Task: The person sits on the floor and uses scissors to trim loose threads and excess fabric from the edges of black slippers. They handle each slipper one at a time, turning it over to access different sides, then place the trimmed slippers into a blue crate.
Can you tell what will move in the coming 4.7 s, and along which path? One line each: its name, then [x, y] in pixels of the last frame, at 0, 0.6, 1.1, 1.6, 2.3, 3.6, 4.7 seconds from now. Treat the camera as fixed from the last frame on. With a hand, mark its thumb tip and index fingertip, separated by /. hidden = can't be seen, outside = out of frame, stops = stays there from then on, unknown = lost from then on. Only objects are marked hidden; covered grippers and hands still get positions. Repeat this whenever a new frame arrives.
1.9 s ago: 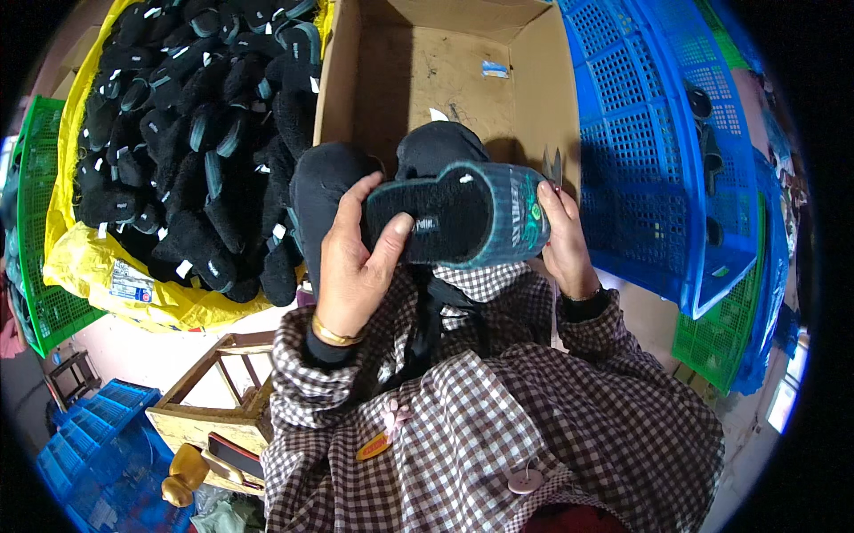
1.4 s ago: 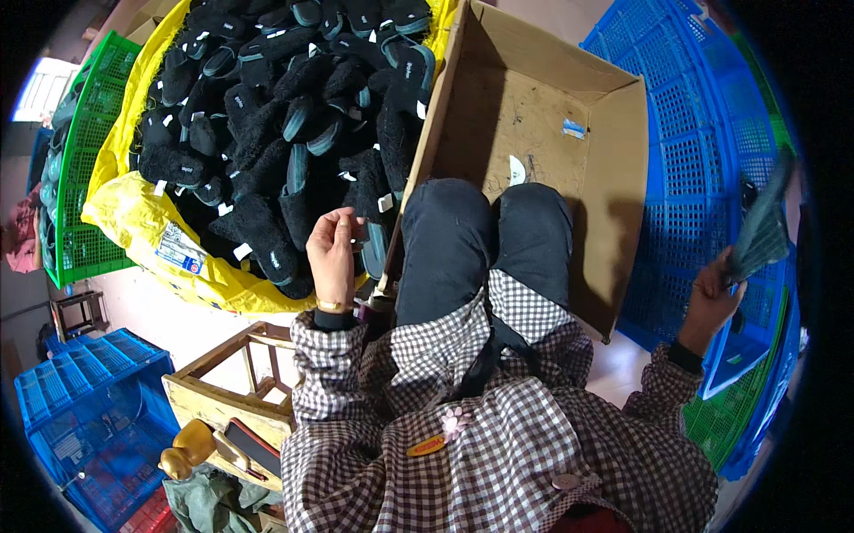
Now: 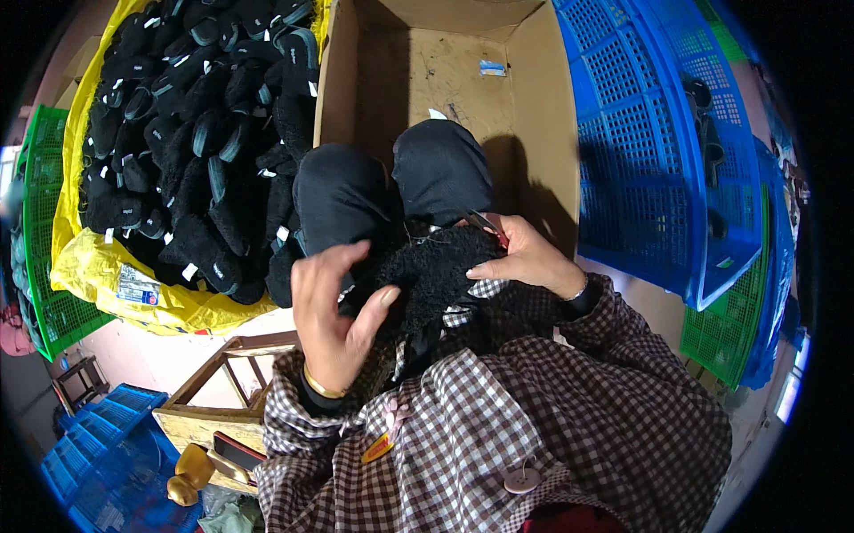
black and green plaid slipper: [430, 269] [438, 282] [433, 293] [441, 286] [433, 219] [429, 231] [399, 240]
small red-handled thread scissors: [486, 227] [496, 234] [458, 258] [484, 254] [510, 174] [468, 281] [424, 205]
left hand: [395, 292]/[366, 256] [424, 241]/[404, 247] [431, 242]/[407, 253] [422, 210]/[409, 244] [315, 216]/[304, 185] [424, 215]/[430, 209] [385, 301]/[386, 242]
right hand: [468, 281]/[447, 236] [483, 258]/[484, 234] [458, 276]/[494, 259] [476, 289]/[471, 245] [511, 186]/[498, 189] [453, 290]/[469, 240] [387, 243]/[379, 229]

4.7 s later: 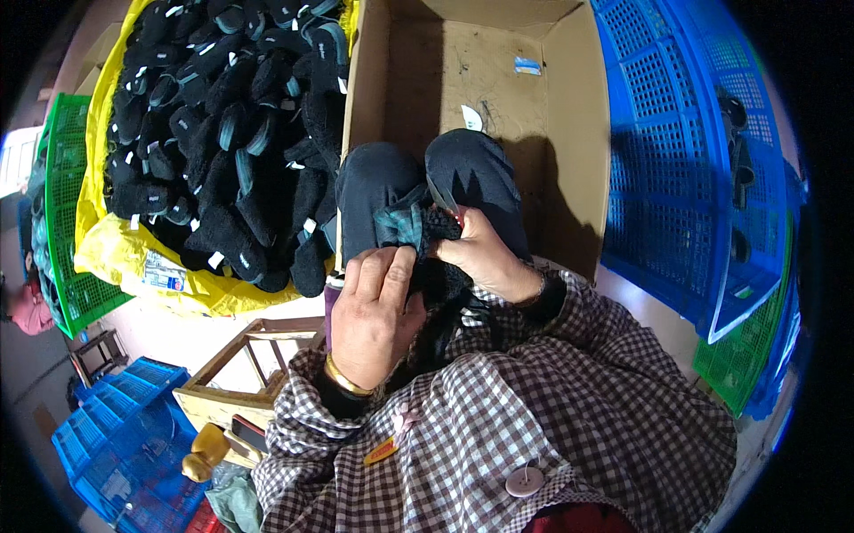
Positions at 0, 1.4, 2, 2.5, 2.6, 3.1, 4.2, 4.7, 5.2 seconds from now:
black and green plaid slipper: [424, 243] [457, 234] [440, 239] [383, 239] [390, 232] [417, 249] [405, 229] [451, 291] [455, 282]
small red-handled thread scissors: [451, 209] [519, 204] hidden hidden hidden [466, 245] hidden hidden hidden
left hand: [408, 300]/[412, 246] [439, 288]/[420, 260] [423, 293]/[407, 274] [472, 324]/[466, 328] [462, 334]/[447, 330] [400, 294]/[369, 265] [428, 287]/[378, 253] [427, 333]/[441, 269] [434, 303]/[434, 269]
right hand: [413, 245]/[406, 231] [478, 223]/[469, 203] [457, 274]/[446, 240] [382, 256]/[379, 239] [387, 260]/[385, 242] [434, 285]/[453, 246] [427, 251]/[435, 231] [466, 322]/[461, 253] [468, 302]/[475, 248]

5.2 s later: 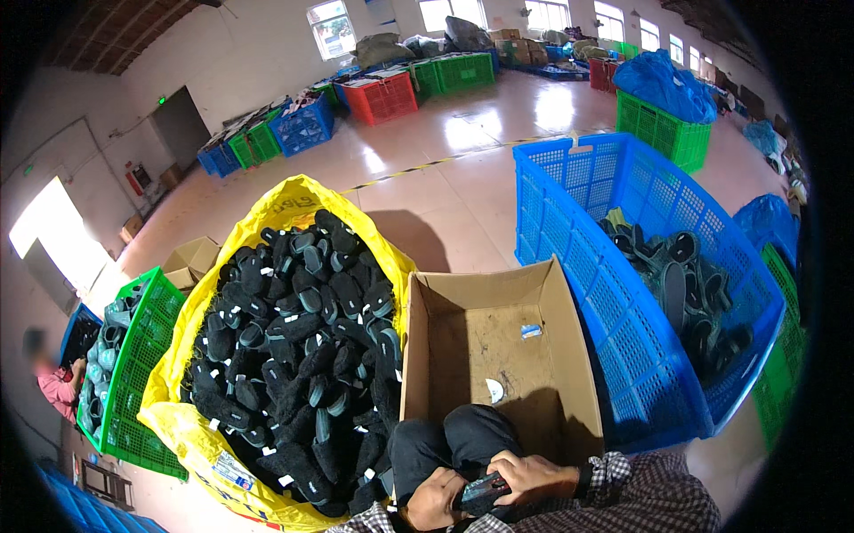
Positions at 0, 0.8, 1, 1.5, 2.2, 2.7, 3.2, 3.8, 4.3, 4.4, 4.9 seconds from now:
black and green plaid slipper: [482, 493] [479, 479] [486, 477] [489, 474] [479, 445] [469, 451] [471, 475] [480, 479] [479, 480] [481, 484] [478, 476]
small red-handled thread scissors: hidden hidden hidden hidden [493, 399] [507, 415] [523, 433] [503, 448] [505, 446] [502, 445] [515, 450]
left hand: [467, 508]/[465, 485] [460, 493]/[461, 470] [467, 496]/[466, 468] [474, 496]/[468, 468] [466, 444]/[455, 430] [452, 440]/[448, 413] [458, 460]/[450, 447] [467, 468]/[461, 451] [488, 498]/[494, 485] [484, 503]/[491, 489] [457, 479]/[444, 463]
right hand: [493, 505]/[495, 469] [487, 485]/[491, 456] [495, 484]/[493, 452] [498, 479]/[500, 451] [484, 419]/[493, 412] [474, 456]/[483, 443] [502, 446]/[507, 434] [484, 458]/[496, 451] [486, 443]/[492, 450] [483, 448]/[491, 452] [491, 459]/[495, 459]

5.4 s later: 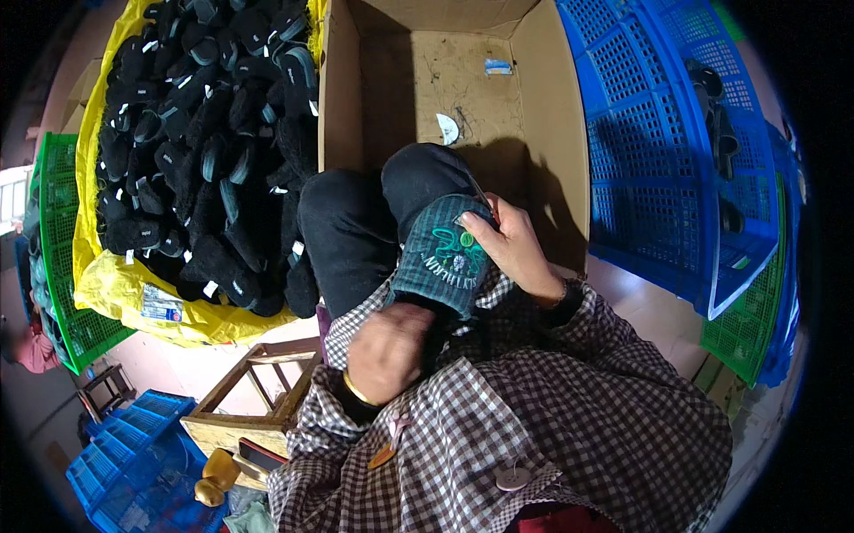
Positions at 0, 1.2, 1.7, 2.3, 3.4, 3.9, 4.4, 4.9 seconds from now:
black and green plaid slipper: [443, 264] [438, 263] [436, 266] [441, 250] [427, 261] [732, 114] hidden hidden
black and green plaid slipper: hidden [293, 155] [293, 155] [293, 155] [293, 155] [293, 155] [306, 145] [290, 283]
small red-handled thread scissors: [486, 204] [465, 201] [473, 191] [481, 179] [525, 185] [524, 192] [522, 198] [492, 185]
left hand: [416, 328]/[425, 301] [469, 276]/[486, 236] [473, 265]/[484, 225] [455, 266]/[461, 236] [346, 282]/[356, 264] [285, 248]/[292, 244] [331, 163]/[304, 164] [313, 297]/[305, 248]
right hand: [459, 219]/[465, 213] [471, 208]/[466, 215] [456, 202]/[473, 221] [460, 193]/[467, 198] [494, 204]/[485, 198] [712, 172]/[698, 151] [504, 212]/[494, 224] [457, 219]/[443, 172]

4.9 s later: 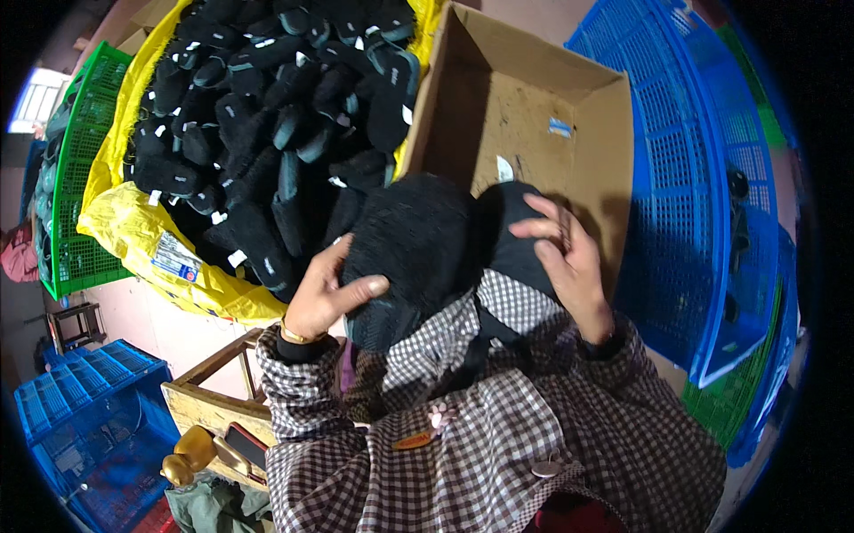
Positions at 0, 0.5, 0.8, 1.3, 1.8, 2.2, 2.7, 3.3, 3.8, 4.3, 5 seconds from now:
black and green plaid slipper: [403, 260] [513, 316] [512, 324] [517, 330] [507, 326] [508, 273] [526, 246] [541, 248] [518, 264] [503, 264] [487, 270]
small red-handled thread scissors: [566, 227] [525, 292] [521, 300] [518, 304] [528, 301] [562, 242] [571, 246] [546, 288] [521, 325] [506, 285] [491, 240]
left hand: [389, 283]/[384, 237] [494, 314]/[497, 288] [482, 282]/[475, 285] [484, 279]/[480, 278] [484, 260]/[483, 259] [484, 310]/[493, 218] [479, 277]/[473, 232] [499, 265]/[490, 235] [498, 252]/[495, 259] [463, 272]/[447, 272] [453, 311]/[458, 276]
right hand: [533, 247]/[529, 206] [505, 322]/[508, 293] [509, 322]/[511, 291] [521, 316]/[540, 306] [519, 327]/[521, 293] [553, 283]/[549, 250] [578, 216]/[563, 267] [554, 271]/[576, 237] [521, 319]/[530, 285] [476, 312]/[494, 279] [464, 276]/[457, 254]

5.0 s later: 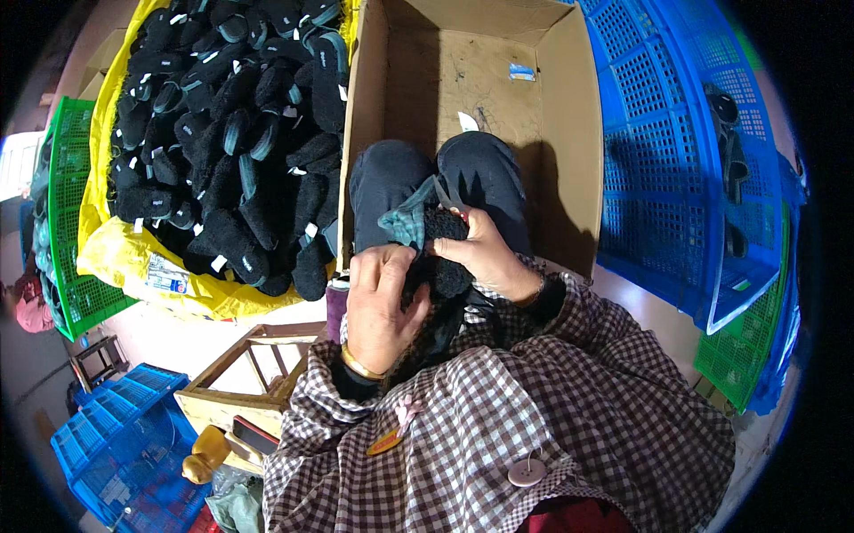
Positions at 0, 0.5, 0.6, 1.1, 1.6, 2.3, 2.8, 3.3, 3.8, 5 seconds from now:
black and green plaid slipper: [427, 240] [449, 208] [453, 231] [446, 239] [445, 239] [455, 236] [421, 230] [400, 224] [402, 243] [378, 241]
small red-handled thread scissors: [451, 203] [497, 185] [498, 211] [483, 218] [491, 220] [503, 224] [481, 230] [458, 237] [432, 245] [393, 233]
left hand: [418, 286]/[410, 250] [431, 271]/[437, 226] [439, 292]/[440, 253] [440, 288]/[418, 259] [437, 277]/[412, 262] [439, 285]/[424, 264] [434, 276]/[412, 281] [434, 271]/[411, 287] [401, 276]/[373, 270] [406, 288]/[349, 259]
right hand: [426, 247]/[416, 224] [457, 215]/[452, 198] [462, 235]/[461, 218] [451, 264]/[451, 225] [450, 276]/[448, 247] [464, 267]/[482, 232] [427, 253]/[442, 220] [412, 242]/[423, 214] [415, 284]/[434, 244] [381, 242]/[386, 242]

